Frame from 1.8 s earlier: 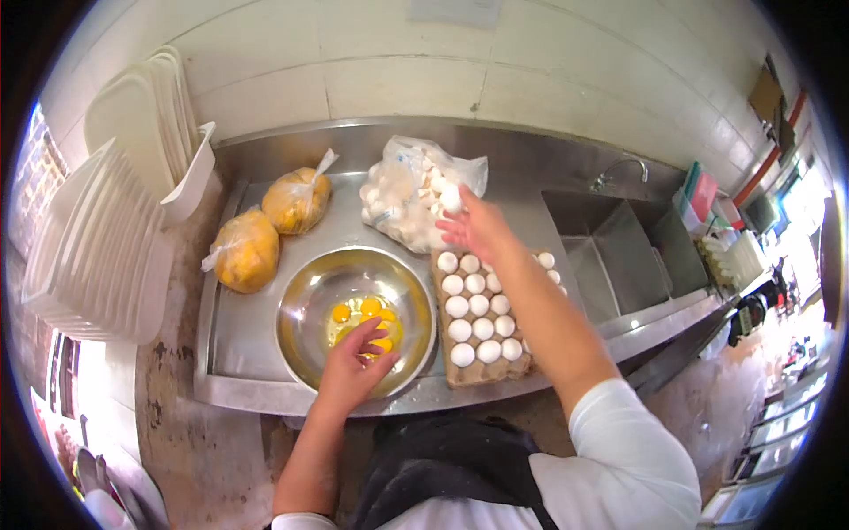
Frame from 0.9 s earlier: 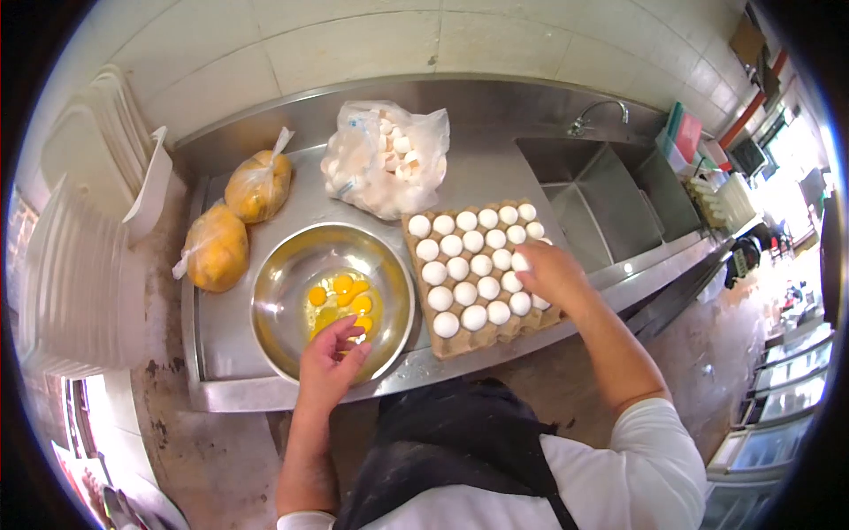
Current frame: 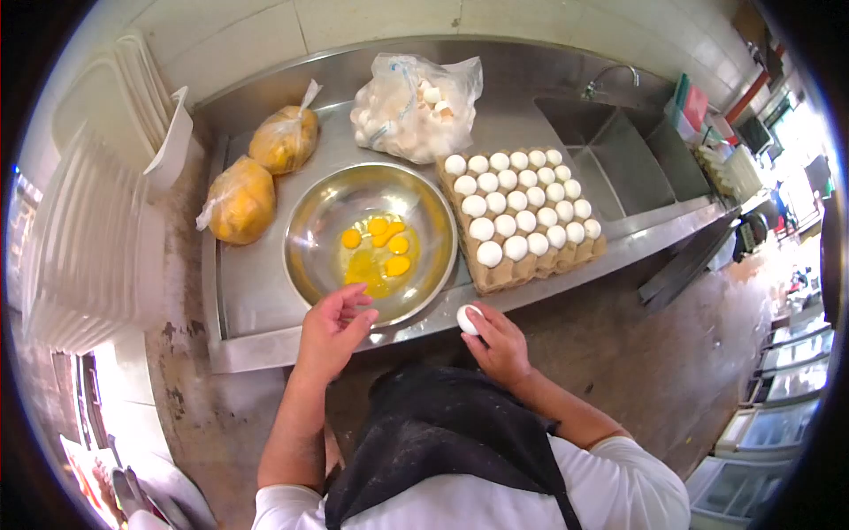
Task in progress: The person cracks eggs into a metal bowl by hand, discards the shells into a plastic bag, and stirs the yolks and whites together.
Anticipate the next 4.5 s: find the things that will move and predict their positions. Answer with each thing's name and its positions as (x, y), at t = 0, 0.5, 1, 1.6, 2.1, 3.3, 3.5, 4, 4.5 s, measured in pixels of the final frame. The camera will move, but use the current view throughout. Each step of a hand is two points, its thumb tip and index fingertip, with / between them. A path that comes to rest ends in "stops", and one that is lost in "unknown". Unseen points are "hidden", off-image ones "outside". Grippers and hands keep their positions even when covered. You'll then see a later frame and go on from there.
white egg: (470, 318) (428, 273) (396, 256) (396, 244) (390, 235) (425, 205) (446, 127) hidden hidden
left hand: (372, 314)/(363, 286) (401, 294)/(398, 262) (394, 263)/(388, 243) (388, 248)/(382, 238) (379, 239)/(377, 231) (424, 214)/(406, 184) (408, 230)/(385, 198) (296, 290)/(286, 273) (305, 299)/(296, 281)
right hand: (469, 333)/(470, 307) (444, 268)/(424, 257) (407, 239)/(395, 244) (396, 223)/(394, 242) (388, 212)/(389, 232) (430, 178)/(412, 199) (460, 102)/(431, 119) (401, 268)/(400, 268) (390, 264)/(394, 263)

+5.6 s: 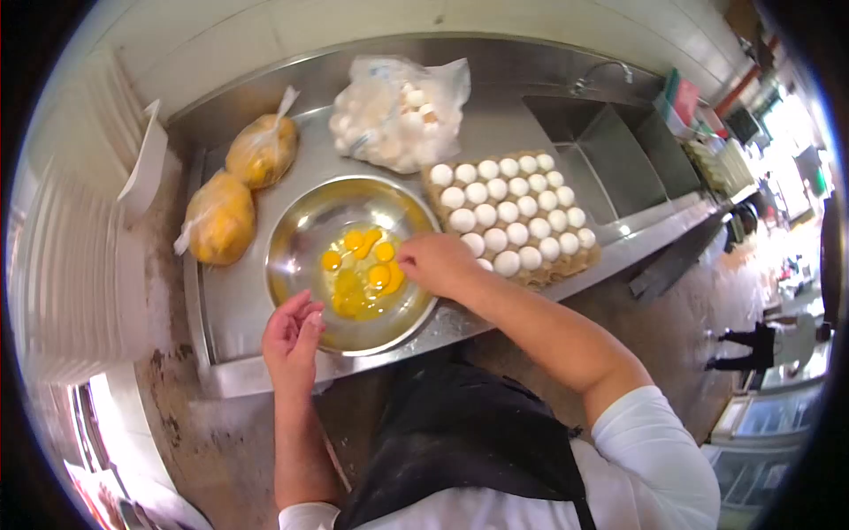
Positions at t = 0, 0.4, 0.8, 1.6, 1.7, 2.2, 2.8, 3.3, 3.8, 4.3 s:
left hand: (313, 315)/(303, 293) (316, 334)/(305, 314) (303, 356)/(290, 336) (304, 356)/(294, 335) (304, 356)/(294, 335) (305, 359)/(294, 340) (301, 354)/(290, 336) stops
right hand: (404, 262)/(407, 261) (380, 292)/(379, 290) (378, 289)/(380, 288) (386, 292)/(385, 293) (386, 294)/(386, 295) (395, 306)/(389, 304) (389, 296)/(382, 297) stops

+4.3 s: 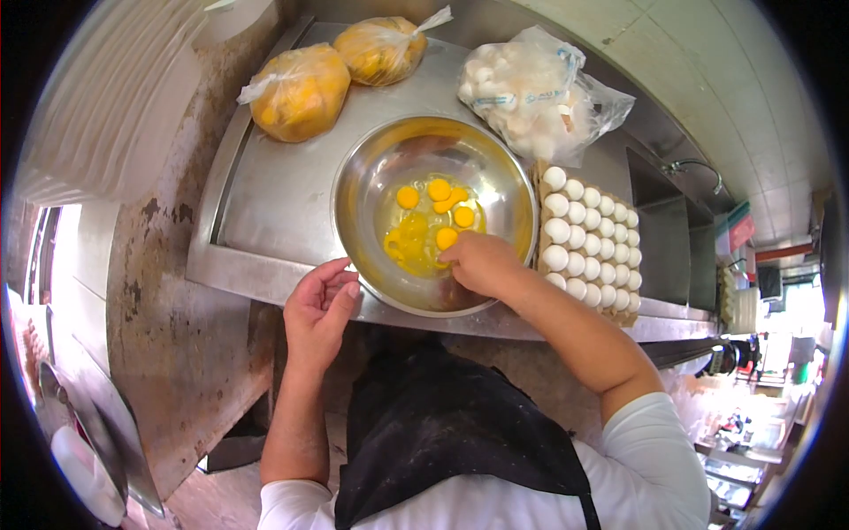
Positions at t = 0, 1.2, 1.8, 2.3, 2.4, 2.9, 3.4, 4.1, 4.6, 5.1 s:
right hand: (461, 261)/(447, 258) (459, 263)/(443, 260) (454, 263)/(444, 257) (451, 264)/(439, 255) (450, 264)/(439, 255) (445, 262)/(436, 255) (436, 297)/(431, 297) (450, 271)/(443, 270) (432, 260)/(435, 256) (423, 257)/(428, 256)

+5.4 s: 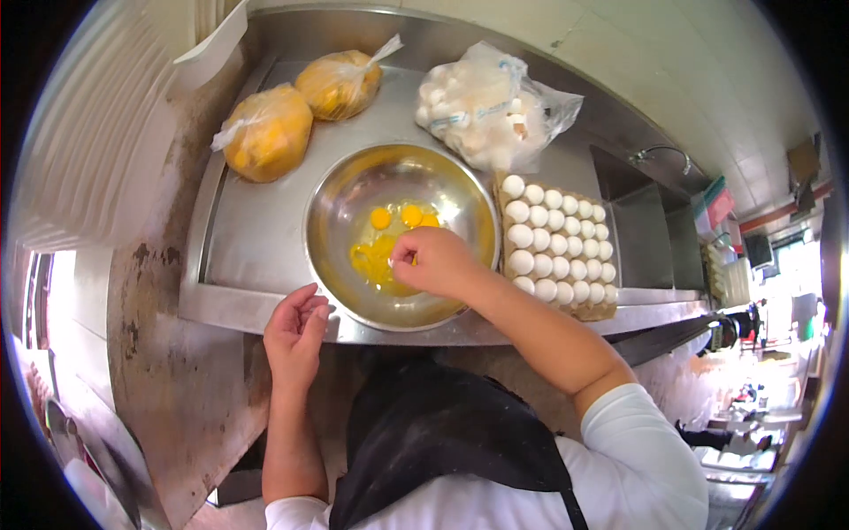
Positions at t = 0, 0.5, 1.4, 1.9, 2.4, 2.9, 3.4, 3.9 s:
white egg: (545, 290) (545, 290) (546, 291) (560, 289) (506, 338) (481, 342) (461, 293) (445, 274)
white egg: (523, 286) (523, 286) (527, 292) (468, 283) (383, 320) (351, 319) (416, 294) (414, 279)
left hand: (323, 307)/(314, 284) (338, 303)/(327, 281) (531, 306)/(543, 281) (481, 284)/(487, 261) (407, 279)/(415, 283) (370, 283)/(377, 282) (458, 309)/(458, 276) (447, 284)/(444, 261)
right hand: (403, 264)/(404, 262) (528, 110)/(532, 98) (561, 305)/(558, 280) (567, 305)/(584, 289) (516, 353)/(530, 325) (478, 359)/(492, 338) (493, 279)/(457, 282) (465, 258)/(443, 265)

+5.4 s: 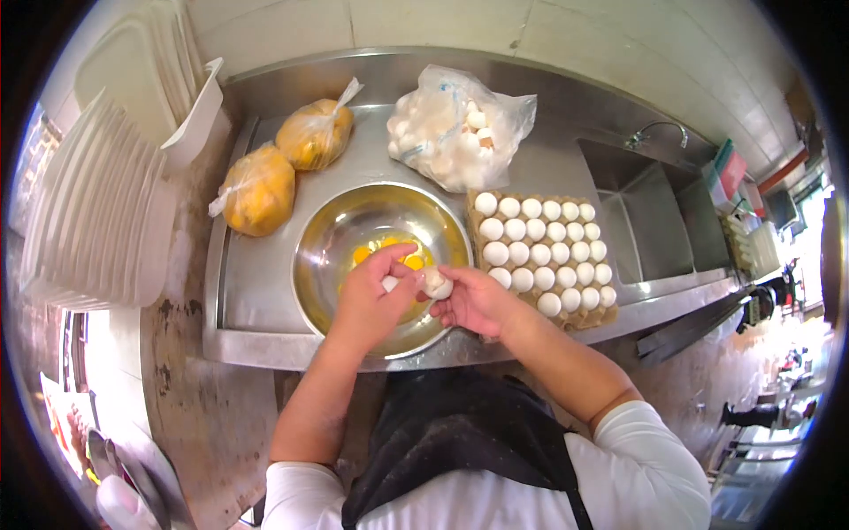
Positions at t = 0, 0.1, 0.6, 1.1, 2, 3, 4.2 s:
white egg: (390, 284) (372, 281) (353, 346) (392, 330) (474, 359) (404, 295) (396, 288)
left hand: (418, 278)/(411, 247) (401, 274)/(393, 243) (351, 306)/(355, 290) (346, 290)/(395, 283) (391, 348)/(400, 328) (398, 306)/(394, 280) (387, 293)/(393, 273)
right hand: (443, 265)/(423, 277) (453, 252)/(428, 265) (523, 96)/(493, 120) (397, 353)/(386, 311) (465, 369)/(478, 346) (415, 277)/(401, 293) (401, 267)/(396, 288)

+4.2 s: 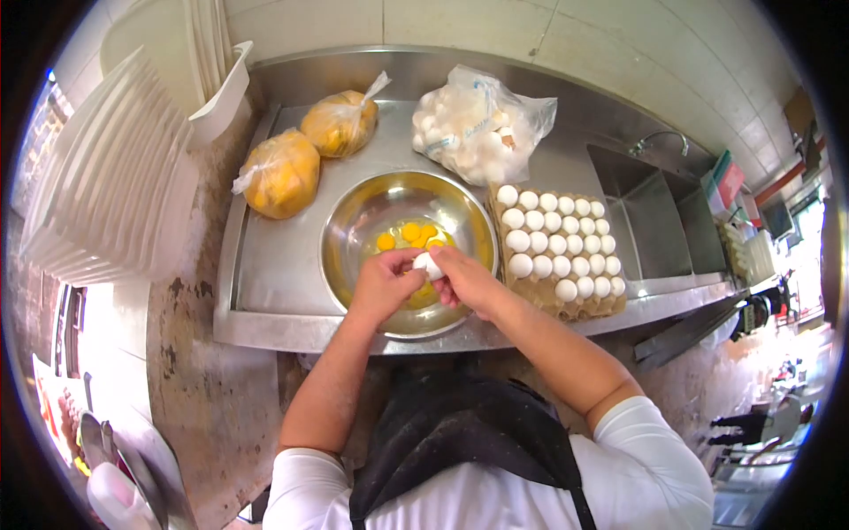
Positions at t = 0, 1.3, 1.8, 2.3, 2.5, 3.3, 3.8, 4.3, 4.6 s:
white egg: (541, 266) (541, 266) (541, 266) (550, 260) (581, 264) (487, 347) (465, 311) (438, 280) (431, 270)
white egg: (520, 265) (520, 265) (520, 265) (534, 262) (495, 282) (398, 341) (424, 316) (407, 286) (399, 271)
left hand: (421, 270)/(425, 253) (442, 291)/(435, 270) (520, 290)/(520, 264) (532, 269)/(536, 251) (496, 292)/(498, 262) (413, 315)/(419, 304) (456, 324)/(456, 298) (430, 289)/(430, 269) (423, 275)/(423, 257)
right hand: (436, 246)/(428, 267) (528, 100)/(509, 123) (559, 247)/(554, 235) (555, 269)/(560, 253) (589, 259)/(576, 261) (485, 358)/(497, 338) (487, 296)/(456, 304) (453, 264)/(432, 278) (445, 250)/(430, 268)

